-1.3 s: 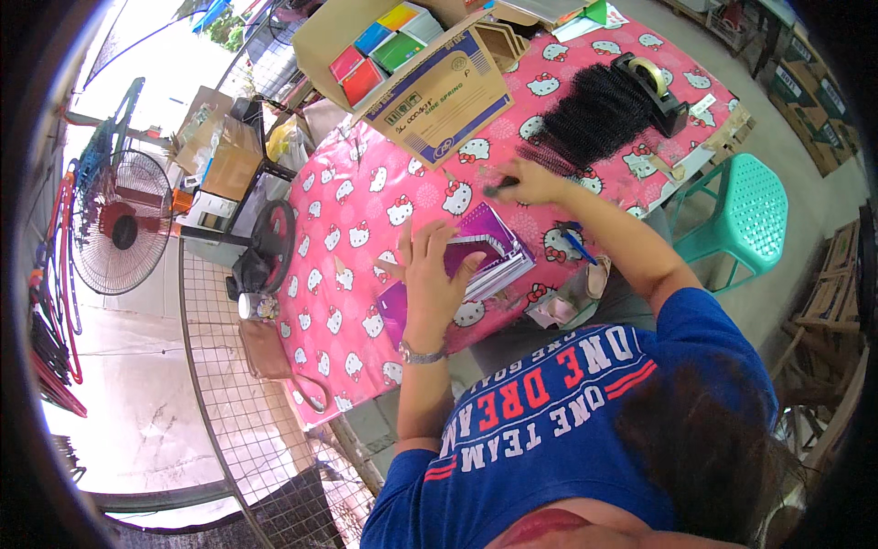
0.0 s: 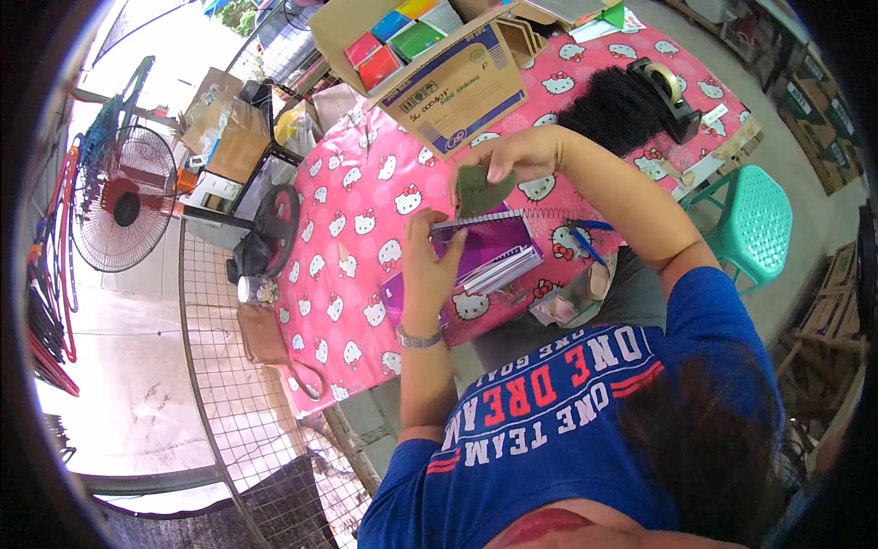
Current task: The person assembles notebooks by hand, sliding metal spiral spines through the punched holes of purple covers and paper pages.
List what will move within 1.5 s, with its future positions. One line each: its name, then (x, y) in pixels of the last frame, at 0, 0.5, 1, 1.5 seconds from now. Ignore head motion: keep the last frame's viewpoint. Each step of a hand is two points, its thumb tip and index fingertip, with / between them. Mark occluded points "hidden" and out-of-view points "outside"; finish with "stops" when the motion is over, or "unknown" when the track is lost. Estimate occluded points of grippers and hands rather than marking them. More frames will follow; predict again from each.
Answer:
purple spiral notebook: (477, 233) (475, 233) (467, 217) (471, 217)
dark green flat block: (480, 189) (463, 210) (530, 196) (527, 192)
blue-handled pliers: (584, 236) (584, 236) (584, 236) (498, 240)
left hand: (458, 230)/(441, 219) (454, 232)/(444, 221) (429, 236)/(424, 234) (440, 237)/(430, 226)
right hand: (493, 185)/(454, 197) (471, 202)/(451, 209) (536, 213)/(534, 185) (509, 258)/(495, 217)

